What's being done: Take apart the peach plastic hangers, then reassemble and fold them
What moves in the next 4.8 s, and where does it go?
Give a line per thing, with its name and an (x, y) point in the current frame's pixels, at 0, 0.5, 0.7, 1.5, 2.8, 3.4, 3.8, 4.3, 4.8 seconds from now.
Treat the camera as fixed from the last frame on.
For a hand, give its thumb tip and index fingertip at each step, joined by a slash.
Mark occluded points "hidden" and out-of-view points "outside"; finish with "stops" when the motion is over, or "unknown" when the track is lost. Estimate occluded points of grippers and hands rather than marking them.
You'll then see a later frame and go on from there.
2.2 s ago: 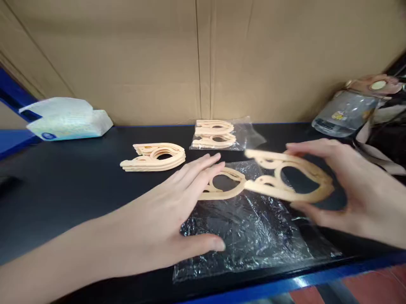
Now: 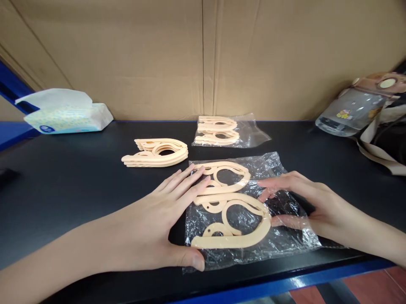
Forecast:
peach folding hanger: (157, 148) (157, 148) (157, 148) (157, 148) (157, 148) (158, 149) (158, 148) (239, 167) (243, 175)
right hand: (271, 222)/(257, 185) (297, 219)/(279, 178) (289, 218)/(269, 171) (272, 218)/(255, 163) (274, 187)/(263, 154) (282, 170)/(274, 151) (282, 171)/(274, 152) (262, 159)/(250, 143) (261, 168)/(250, 149)

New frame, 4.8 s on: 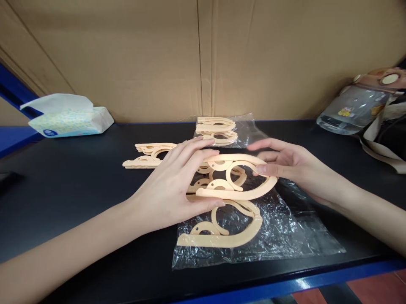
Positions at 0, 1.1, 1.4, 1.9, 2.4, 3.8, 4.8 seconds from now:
peach folding hanger: (237, 176) (246, 180) (298, 160) (289, 184) (288, 178) (223, 181) (222, 180)
clear plastic bag for hangers: (244, 216) (244, 216) (244, 216) (242, 212) (249, 216) stops
left hand: (224, 202)/(222, 156) (228, 201)/(223, 157) (210, 185)/(214, 154) (185, 165)/(195, 167) (186, 167)/(199, 169) (192, 168)/(197, 172) (189, 165)/(192, 169)
right hand: (255, 168)/(246, 150) (253, 206)/(246, 153) (297, 181)/(298, 125) (295, 201)/(282, 150) (291, 196)/(282, 148) (241, 193)/(241, 154) (251, 190)/(244, 157)

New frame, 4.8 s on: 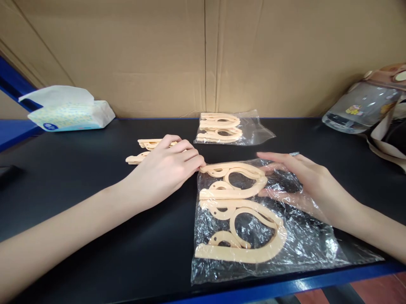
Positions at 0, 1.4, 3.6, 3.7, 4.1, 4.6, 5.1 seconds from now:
peach folding hanger: hidden (165, 142) (282, 212) (277, 213) (270, 214) (249, 216) (239, 218)
clear plastic bag for hangers: (262, 219) (250, 209) hidden hidden (247, 207) stops
left hand: (198, 164)/(200, 168) (156, 151)/(155, 132) unknown
right hand: (263, 191)/(257, 157) (287, 169)/(271, 144) (299, 231)/(277, 185) (295, 232)/(272, 184) (302, 219)/(277, 179) (289, 234)/(263, 181) (281, 231)/(256, 186)

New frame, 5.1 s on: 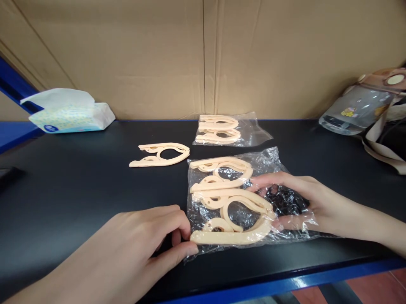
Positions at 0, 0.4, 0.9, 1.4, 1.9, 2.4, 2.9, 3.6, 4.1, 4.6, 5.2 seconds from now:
peach folding hanger: (161, 154) (161, 154) (161, 154) (162, 154) (161, 147) (236, 169) (236, 170) (280, 156) (318, 193) (312, 183) (258, 187)
left hand: (191, 238)/(177, 253) (179, 236)/(178, 241) (176, 207)/(181, 205) (157, 161)/(162, 138) (160, 154)/(159, 132) (219, 189)/(236, 142) (218, 189)/(219, 147) (205, 167)/(210, 147) (199, 161)/(201, 161) (198, 161)/(201, 161) (215, 217)/(222, 163)
right hand: (272, 226)/(248, 183) (272, 223)/(249, 182) (274, 224)/(249, 184) (288, 220)/(262, 175) (285, 205)/(262, 174) (267, 172)/(254, 143) (262, 173)/(250, 147) (278, 183)/(283, 125) (324, 210)/(310, 166) (320, 200)/(309, 156) (275, 209)/(259, 160)

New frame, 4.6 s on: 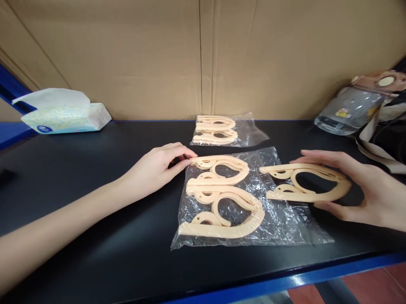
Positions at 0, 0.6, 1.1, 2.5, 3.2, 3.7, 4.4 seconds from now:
peach folding hanger: (306, 182) (253, 187) (240, 183) hidden hidden hidden hidden
clear plastic bag for hangers: (237, 199) (237, 201) (238, 201) (245, 201) (233, 203) (229, 199) (224, 191)
left hand: (194, 161)/(197, 161) (211, 217)/(218, 163) (218, 208)/(221, 163) (263, 228)/(267, 185) (257, 210)/(272, 211) (239, 222)/(243, 237) (268, 266)/(256, 261)
right hand: (314, 199)/(304, 156) (271, 209)/(255, 160) (271, 196)/(253, 155) (264, 156)/(251, 132) (241, 178)/(221, 162) (242, 173)/(223, 158) (236, 170)/(236, 164)

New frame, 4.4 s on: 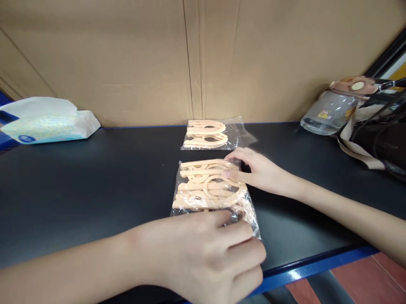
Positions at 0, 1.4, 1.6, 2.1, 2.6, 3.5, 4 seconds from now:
clear plastic bag for hangers: (214, 194) hidden (295, 128) (287, 134) (282, 136) (272, 137) (250, 131)
clear bag of peach hangers: (213, 134) (219, 137) (218, 136) (215, 137) (205, 136) (209, 138) (203, 138)
left hand: (250, 266)/(242, 262) (239, 132)/(251, 136) (244, 125)/(245, 134) (241, 129)/(241, 135) (216, 122)/(218, 129) (219, 150)/(222, 136) (217, 114)/(220, 127)

